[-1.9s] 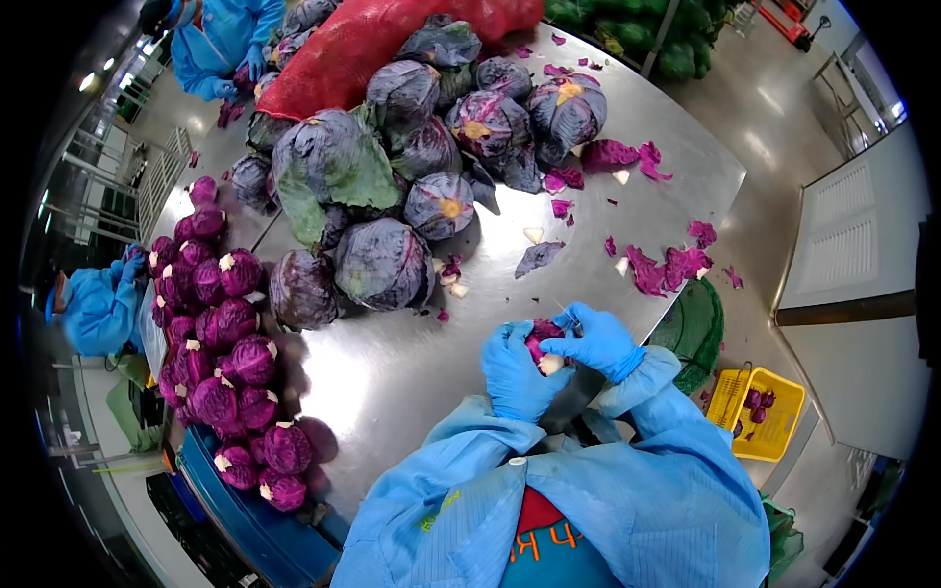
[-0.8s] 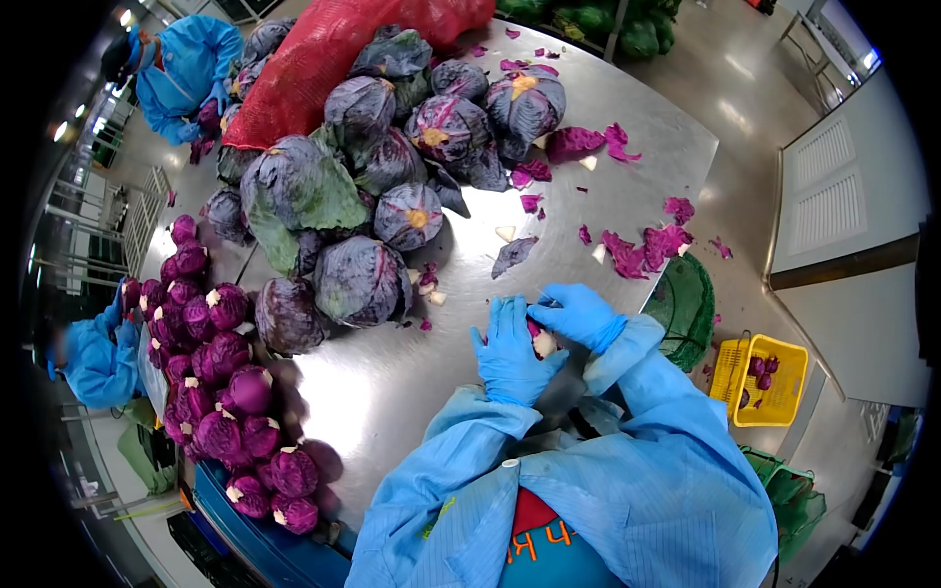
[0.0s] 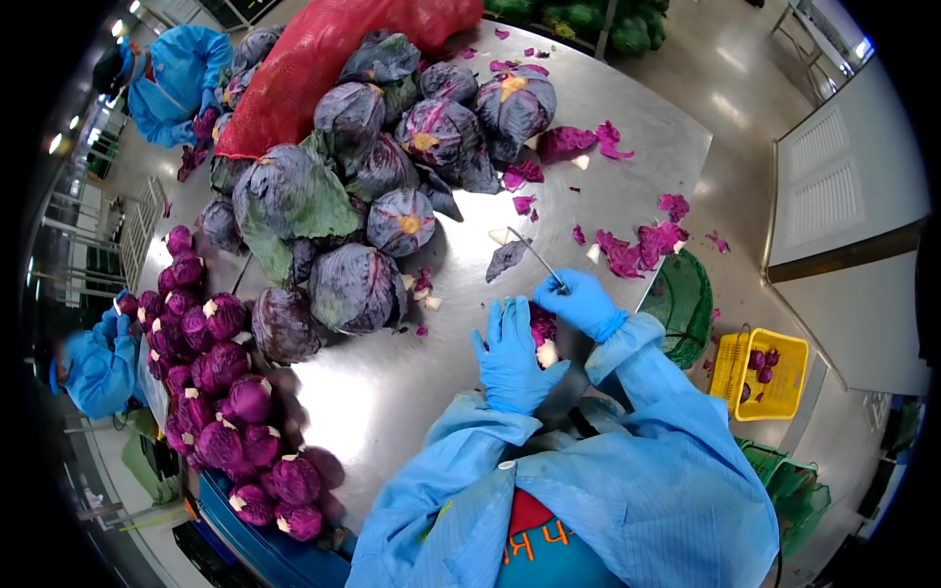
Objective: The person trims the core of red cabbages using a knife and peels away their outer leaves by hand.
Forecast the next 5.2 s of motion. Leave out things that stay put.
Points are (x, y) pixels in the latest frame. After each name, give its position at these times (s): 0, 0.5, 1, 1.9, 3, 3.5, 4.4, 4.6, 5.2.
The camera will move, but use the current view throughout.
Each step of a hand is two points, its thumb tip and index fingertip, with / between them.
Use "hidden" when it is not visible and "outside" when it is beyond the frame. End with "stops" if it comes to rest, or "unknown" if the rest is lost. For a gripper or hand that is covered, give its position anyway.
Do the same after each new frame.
small curved knife: (547, 266) (533, 289) (520, 310) hidden (615, 293) (487, 320) (500, 327) (497, 351) (490, 338)
bright purple peeled cabbage: (526, 337) (507, 357) (492, 356) (484, 367) (471, 371) (478, 373) (477, 383) (477, 382) (496, 386)
left hand: (565, 363)/(519, 302) (526, 377)/(495, 329) (502, 370)/(478, 360) (487, 371)/(466, 340) (469, 370)/(440, 350) (487, 380)/(450, 346) (483, 402)/(451, 354) (486, 400)/(453, 350) (514, 411)/(459, 342)
right hand: (535, 301)/(543, 293) (586, 280)/(592, 270) (505, 346)/(504, 309) (558, 296)/(564, 298) (593, 306)/(587, 299) (490, 359)/(479, 327) (491, 369)/(494, 347) (501, 366)/(494, 344) (480, 360)/(492, 344)

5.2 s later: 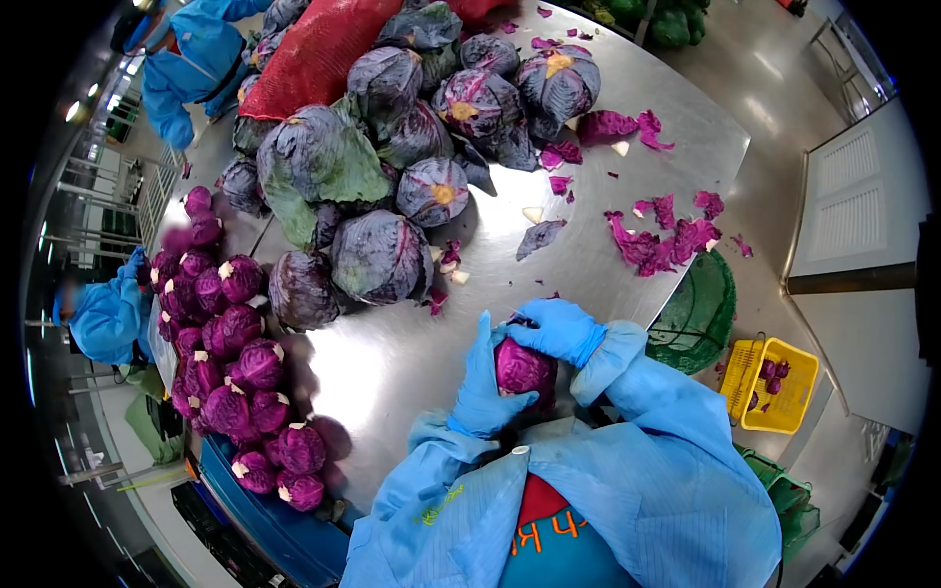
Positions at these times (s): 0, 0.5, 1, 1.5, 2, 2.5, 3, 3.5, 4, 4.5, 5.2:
small curved knife: (518, 319) (666, 274) (541, 307) (498, 237) (531, 259) (564, 282) (570, 348) (572, 349) (580, 284) (565, 343) (553, 318)
bright purple peeled cabbage: (520, 369) (483, 378) (472, 358) (483, 327) (436, 346) (431, 366) (547, 347) (554, 331) (567, 329) (552, 339) (553, 329)
left hand: (536, 396)/(487, 320) (487, 404)/(459, 345) (443, 351)/(458, 337) (513, 359)/(450, 294) (399, 364)/(424, 330) (392, 399)/(421, 346) (570, 376)/(517, 313) (584, 359)/(527, 295) (585, 360)/(543, 291) (573, 369)/(524, 304) (579, 359)/(523, 294)
right hand: (507, 340)/(518, 325) (659, 294)/(673, 261) (520, 359)/(517, 303) (529, 252)/(510, 230) (644, 313)/(648, 281) (552, 274)/(554, 250) (587, 369)/(600, 372) (587, 370)/(607, 366) (594, 295)/(602, 308) (579, 360)/(590, 369) (568, 332)/(587, 342)

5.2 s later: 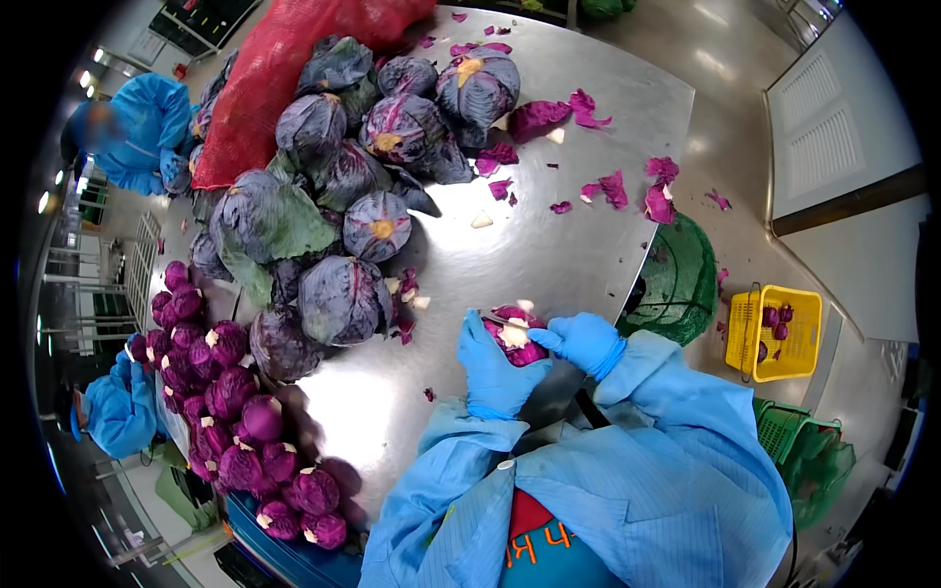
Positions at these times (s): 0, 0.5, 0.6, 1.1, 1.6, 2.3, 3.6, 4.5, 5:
small curved knife: (515, 326) (504, 308) (504, 293) hidden hidden hidden (471, 332) (487, 361) (497, 377)
bright purple peeled cabbage: (513, 338) (513, 343) (514, 346) (517, 342) (487, 375) (474, 383) (480, 373) (490, 380) (492, 381)
left hand: (546, 362)/(476, 310) (548, 367)/(488, 315) (544, 368)/(490, 317) (537, 352)/(506, 319) (511, 384)/(465, 340) (486, 392)/(445, 359) (494, 379)/(464, 329) (510, 406)/(472, 352) (513, 403)/(472, 348)
right hand: (530, 338)/(556, 341) (519, 337)/(533, 320) (526, 334)/(533, 319) (538, 318)/(543, 310) (537, 335)/(539, 320) (552, 318)/(556, 313) (493, 352)/(484, 338) (498, 279)/(483, 257) (516, 376)/(479, 357)

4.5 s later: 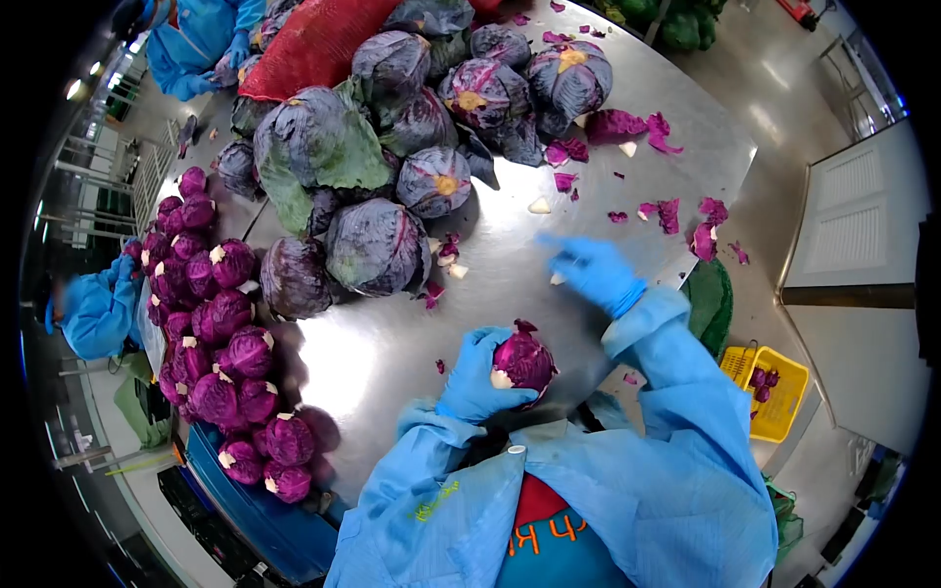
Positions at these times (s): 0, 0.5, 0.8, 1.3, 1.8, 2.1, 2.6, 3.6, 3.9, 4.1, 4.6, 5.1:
small curved knife: (523, 346) (530, 365) (542, 352) (540, 350) (538, 347) (537, 345) (538, 358) (536, 299) (646, 271) (615, 296) (518, 365) (522, 374)
bright purple peeled cabbage: (519, 366) (522, 367) (526, 367) (515, 370) (497, 377) (493, 374) (502, 373) (518, 369) (492, 367) (494, 359) (492, 352) (494, 345)
left hand: (532, 396)/(508, 334) (536, 394)/(507, 329) (538, 396)/(509, 329) (522, 404)/(503, 334) (514, 396)/(474, 340) (507, 390)/(465, 344) (529, 390)/(476, 354) (535, 397)/(490, 332) (507, 385)/(459, 341) (506, 371)/(471, 331) (509, 360)/(494, 323) (508, 352)/(494, 321)
right hand: (554, 268)/(543, 242) (548, 368)/(517, 340) (552, 362)/(536, 346) (538, 344)/(544, 293) (608, 295)/(613, 275) (522, 369)/(525, 336) (530, 365)/(529, 340) (529, 321)/(537, 316) (638, 296)/(649, 268) (553, 357)/(539, 328) (536, 370)/(511, 346) (538, 358)/(510, 338)

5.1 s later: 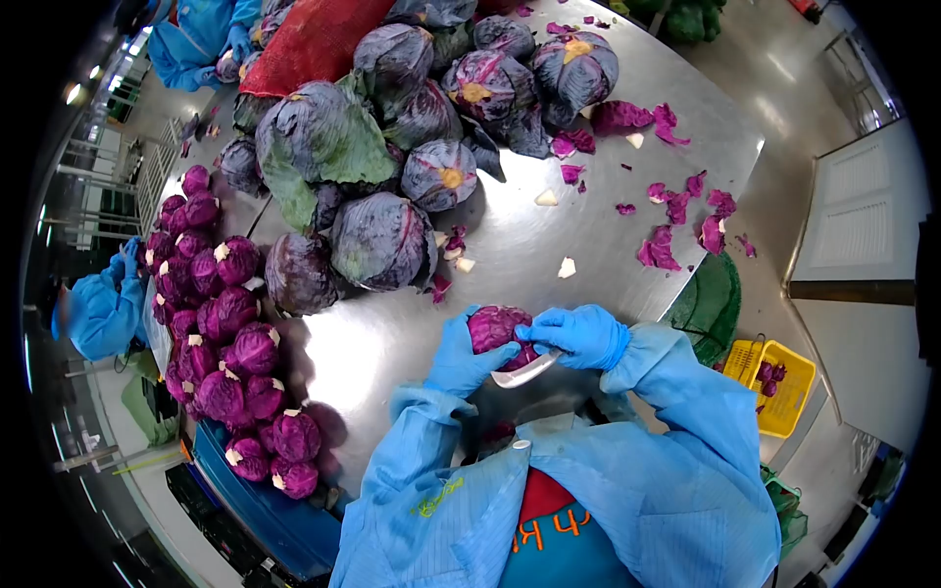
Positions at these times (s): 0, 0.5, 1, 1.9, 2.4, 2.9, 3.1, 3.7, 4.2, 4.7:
small curved knife: (529, 369) (521, 365) (541, 373) (585, 402) (634, 313) (499, 321) (511, 317) stops
bright purple peeled cabbage: (501, 340) (503, 336) (508, 336) (503, 336) (420, 368) (347, 420) (304, 435) (242, 443) (247, 437) (247, 437)
left hand: (516, 347)/(501, 315) (516, 340)/(500, 316) (522, 329)/(518, 314) (465, 312)/(501, 305) (387, 350)/(432, 320) (309, 451)/(321, 412) (282, 463)/(282, 448) (240, 434)/(211, 453) (353, 381)/(322, 374) (278, 248)/(276, 265)
right hand: (546, 353)/(517, 332) (548, 352)/(535, 340) (560, 351)/(527, 337) (586, 352)/(566, 339) (615, 297)/(626, 266) (487, 339)/(479, 313) (502, 336)/(493, 312) stops

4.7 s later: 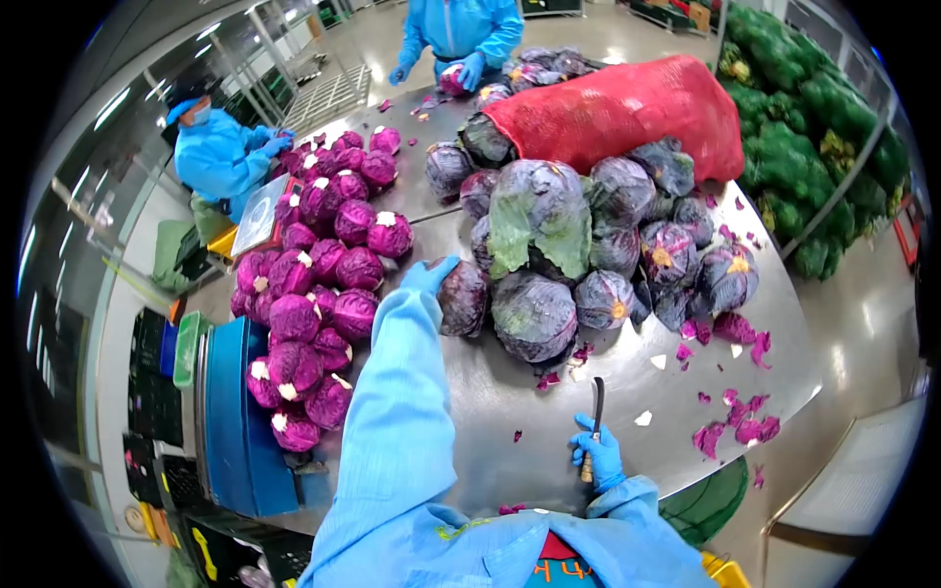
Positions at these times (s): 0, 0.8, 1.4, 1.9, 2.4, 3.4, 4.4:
small curved knife: (595, 428) (619, 399) (666, 428) (658, 412) (651, 398) hidden hidden
large dark red cabbage: (534, 316) (576, 414) (617, 455) (612, 444) (618, 461) (604, 469) (606, 464)
left hand: (454, 261)/(434, 269) (567, 459)/(540, 377) (654, 459)/(649, 444) (645, 453)/(624, 396) (637, 497)/(657, 422) (611, 504)/(606, 435) (613, 502)/(618, 432)
right hand: (580, 436)/(580, 418) (591, 433)/(610, 401) (644, 461)/(667, 429) (676, 431)/(689, 418) (640, 434)/(638, 419) (689, 486)/(699, 468) (622, 471)/(626, 468)

